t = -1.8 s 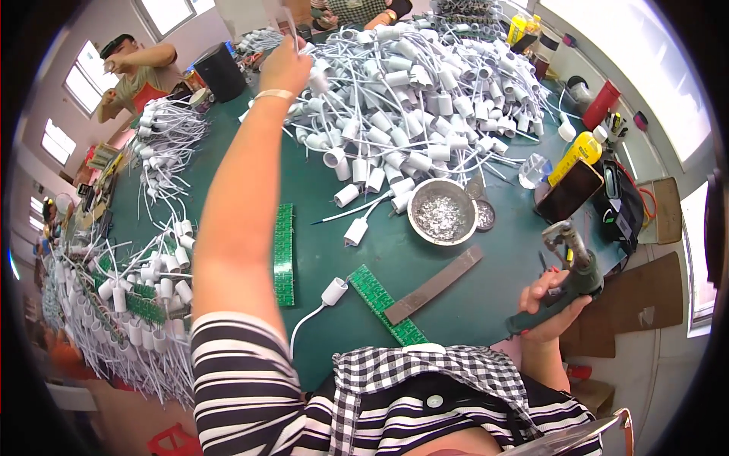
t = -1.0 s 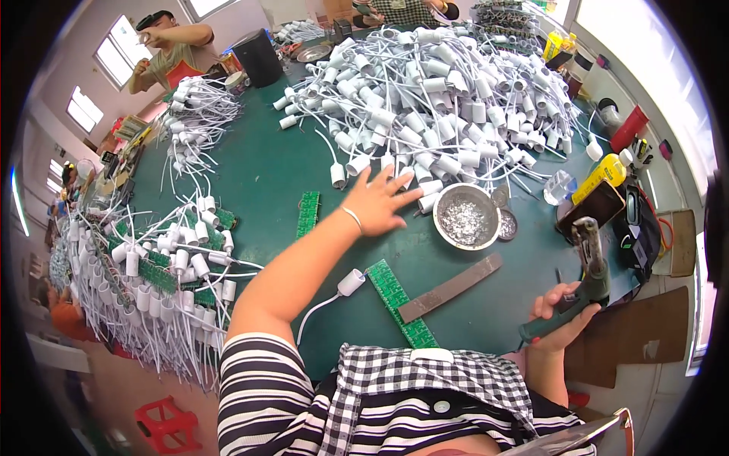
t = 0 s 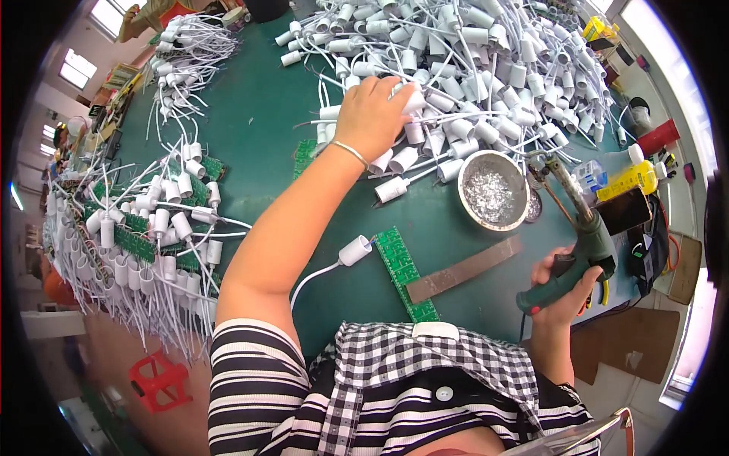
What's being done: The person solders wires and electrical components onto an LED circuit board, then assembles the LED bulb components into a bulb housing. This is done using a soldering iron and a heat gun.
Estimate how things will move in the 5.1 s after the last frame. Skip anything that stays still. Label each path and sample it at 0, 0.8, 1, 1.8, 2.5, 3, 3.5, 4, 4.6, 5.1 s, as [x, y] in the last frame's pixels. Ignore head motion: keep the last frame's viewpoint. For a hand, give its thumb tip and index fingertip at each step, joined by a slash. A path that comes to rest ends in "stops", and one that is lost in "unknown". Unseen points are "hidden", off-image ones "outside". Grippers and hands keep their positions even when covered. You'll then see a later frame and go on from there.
green soldering gun: [590, 242] [521, 222] [523, 235] [532, 254] [504, 277] [495, 284] [477, 288] [495, 285] [496, 282] [480, 290]
white wired bulb housing: [355, 251] [355, 251] [355, 251] [355, 226] [362, 222] stops
white wired bulb housing: [408, 99] [342, 230] hidden hidden [361, 264] [364, 263] stops
left hand: [407, 118]/[414, 88] [358, 240]/[349, 224] [370, 305]/[366, 293] [371, 252]/[369, 243] [372, 265]/[369, 260] stops
right hand: [603, 270]/[565, 251] [546, 248]/[510, 238] [542, 261]/[515, 244] [544, 279]/[516, 269] [503, 307]/[494, 280] [485, 316]/[482, 294] [478, 308]/[475, 298] [482, 313]/[483, 293] [486, 311]/[483, 292] [480, 314]/[478, 295]

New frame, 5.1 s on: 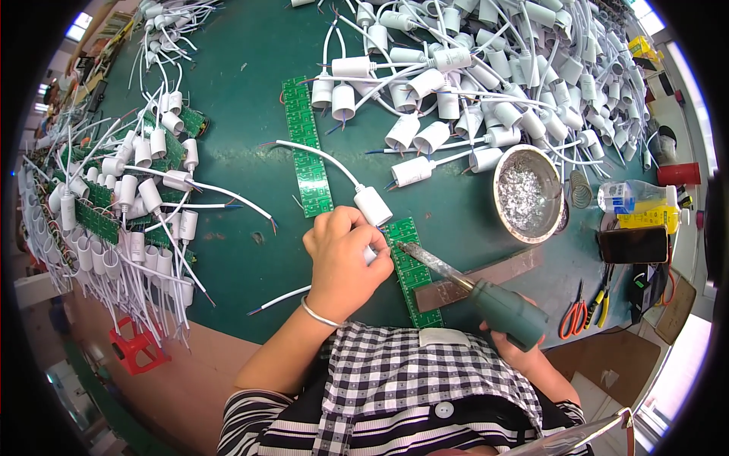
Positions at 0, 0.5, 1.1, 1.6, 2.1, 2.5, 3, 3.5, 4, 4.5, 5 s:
green soldering gun: [492, 301] [486, 299] [581, 266] [588, 281] [588, 266] [592, 264] [574, 269] [526, 296] [511, 305] [533, 289] [502, 308]
white wired bulb housing: [370, 253] [368, 250] [366, 246] [362, 255] [362, 255] [362, 255] [362, 255] [362, 255] [364, 248] [363, 237] [375, 223]
white wired bulb housing: [351, 67] [351, 67] [351, 67] [351, 67] [345, 66] [288, 31] [134, 224] [376, 286] [365, 288] [355, 290] [375, 266]
right hand: [489, 328]/[488, 305] [484, 328]/[487, 302] [573, 301]/[575, 275] [577, 307]/[578, 279] [580, 292]/[575, 268] [584, 289]/[579, 265] [566, 296]/[560, 269] [528, 328]/[515, 296] [499, 334]/[494, 316] [531, 322]/[521, 290] [492, 338]/[493, 312]

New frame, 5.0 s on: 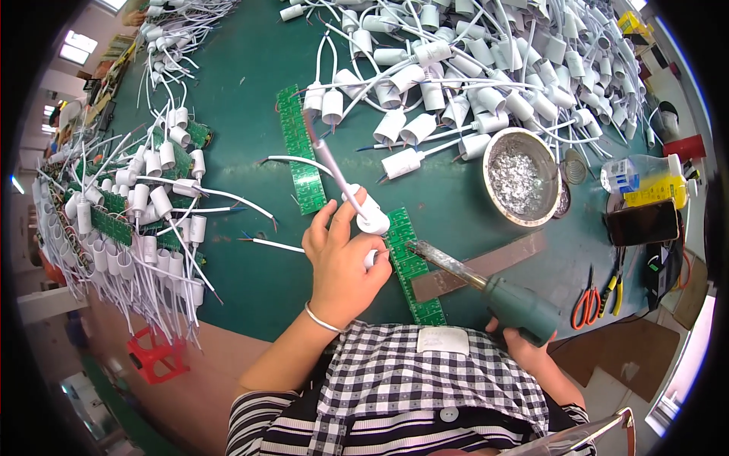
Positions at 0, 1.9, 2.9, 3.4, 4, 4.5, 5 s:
green soldering gun: [507, 299] [560, 266] [508, 300] [497, 302] [578, 285] [586, 280] [588, 265]
white wired bulb housing: [371, 219] [379, 213] [378, 221] [386, 219] [385, 217] [372, 218] [353, 236]
left hand: [378, 257]/[378, 255] [391, 255]/[386, 248] [380, 259]/[378, 260] [380, 259]/[377, 259] [379, 258]/[378, 256] [380, 260]/[378, 249] [344, 268]/[357, 240]
right hand: [498, 330]/[499, 303] [553, 293]/[553, 267] [501, 330]/[496, 308] [492, 329]/[491, 308] [565, 320]/[562, 280] [575, 311]/[574, 273] [580, 293]/[571, 262]

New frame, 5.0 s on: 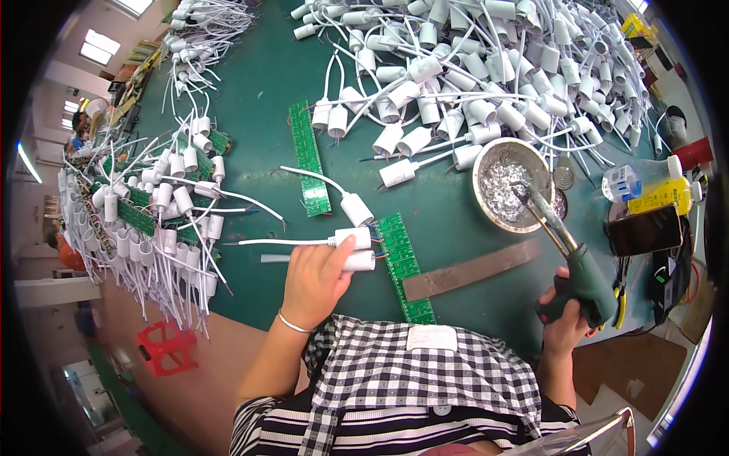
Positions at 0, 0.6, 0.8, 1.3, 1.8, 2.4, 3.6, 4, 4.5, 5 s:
green soldering gun: [584, 274] [588, 286] [589, 289] [578, 283] [524, 302] [504, 316] [520, 298] [545, 279] [554, 283] [542, 285]
flat brown metal bar: [472, 270] [472, 270] [472, 270] [472, 270] [472, 270] [472, 270] [472, 270] [472, 270] [471, 272] [467, 244]
white wired bulb housing: [359, 261] [374, 233] stops
white wired bulb housing: [337, 122] [336, 123] [338, 121] [170, 42] [368, 278] hidden hidden hidden hidden [373, 274]
left hand: [346, 268]/[356, 241] [315, 126]/[344, 117] [322, 123]/[347, 116] [174, 57]/[179, 33] [371, 275]/[369, 269] [381, 274]/[382, 269] [382, 277]/[382, 272] [381, 277]/[381, 270] [420, 300]/[420, 272] [384, 279]/[378, 264]
right hand: [575, 301]/[568, 271] [577, 315]/[575, 282] [578, 316]/[578, 283] [569, 313]/[566, 281] [520, 334]/[515, 299] [493, 341]/[488, 329] [509, 330]/[510, 305] [545, 319]/[533, 280] [552, 320]/[543, 280] [543, 320]/[532, 283]

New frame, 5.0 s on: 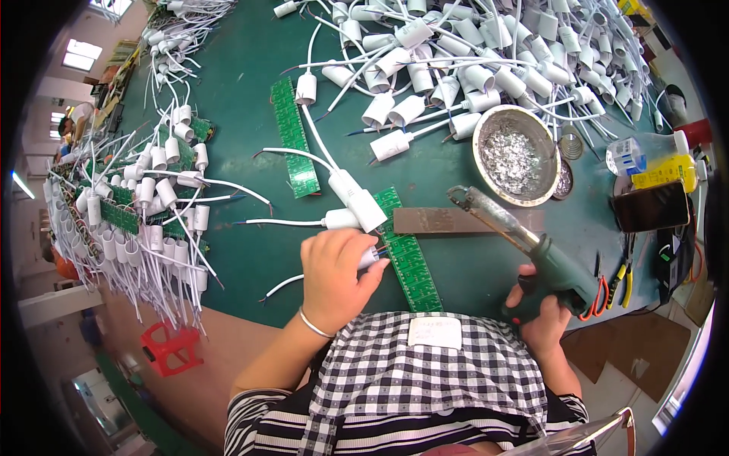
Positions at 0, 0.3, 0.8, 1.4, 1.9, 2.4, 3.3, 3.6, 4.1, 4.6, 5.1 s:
green soldering gun: [550, 262] [541, 275] [516, 294] [501, 300] [499, 302] [543, 281] [573, 286] [568, 282] [542, 290] [517, 308] [497, 314]
white wired bulb housing: [368, 258] [368, 260] [369, 265] [373, 261] [373, 261] [372, 263] [356, 246] stops
white wired bulb housing: [390, 145] [390, 145] [390, 145] [390, 145] [390, 145] [390, 145] [358, 123] [78, 283] [383, 283] [374, 273] [381, 273]
left hand: [380, 262]/[374, 245] [380, 266]/[379, 254] [379, 262]/[379, 253] [380, 256]/[377, 252] [379, 256]/[376, 253] [380, 255]/[376, 253] [355, 141]/[339, 107] [74, 325]/[48, 260] [385, 281]/[387, 275] [383, 273]/[387, 262] [383, 267]/[383, 262]
right hand: [553, 300]/[539, 261] [536, 311]/[522, 273] [506, 323]/[503, 290] [492, 330]/[497, 302] [493, 327]/[496, 308] [538, 318]/[524, 276] [566, 319]/[558, 279] [561, 321]/[553, 277] [536, 328]/[529, 284] [505, 331]/[501, 312] [493, 338]/[492, 319]

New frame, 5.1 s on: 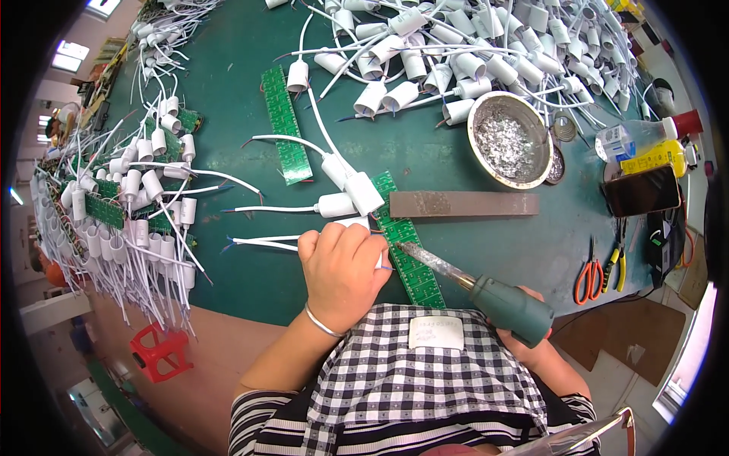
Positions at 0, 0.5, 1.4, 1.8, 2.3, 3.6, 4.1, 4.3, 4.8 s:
green soldering gun: [496, 300] [489, 297] [562, 257] [527, 288] [500, 299] [517, 293] [601, 229] hidden hidden
white wired bulb housing: [377, 260] [379, 261] [376, 261] [359, 252] hidden hidden hidden [364, 252] [357, 238]
left hand: [378, 255]/[379, 249] [379, 255]/[380, 249] [382, 270]/[385, 254] [376, 261]/[379, 254] [380, 258]/[382, 253] [382, 256]/[380, 253] [377, 256]/[377, 252] [372, 260]/[369, 255] [361, 105]/[387, 94]
right hand: [494, 323]/[491, 305] [483, 325]/[492, 297] [563, 295]/[551, 255] [520, 319]/[510, 291] [496, 325]/[497, 297] [492, 325]/[500, 293] [586, 256]/[599, 232] [696, 258]/[704, 232] [698, 227]/[704, 194]

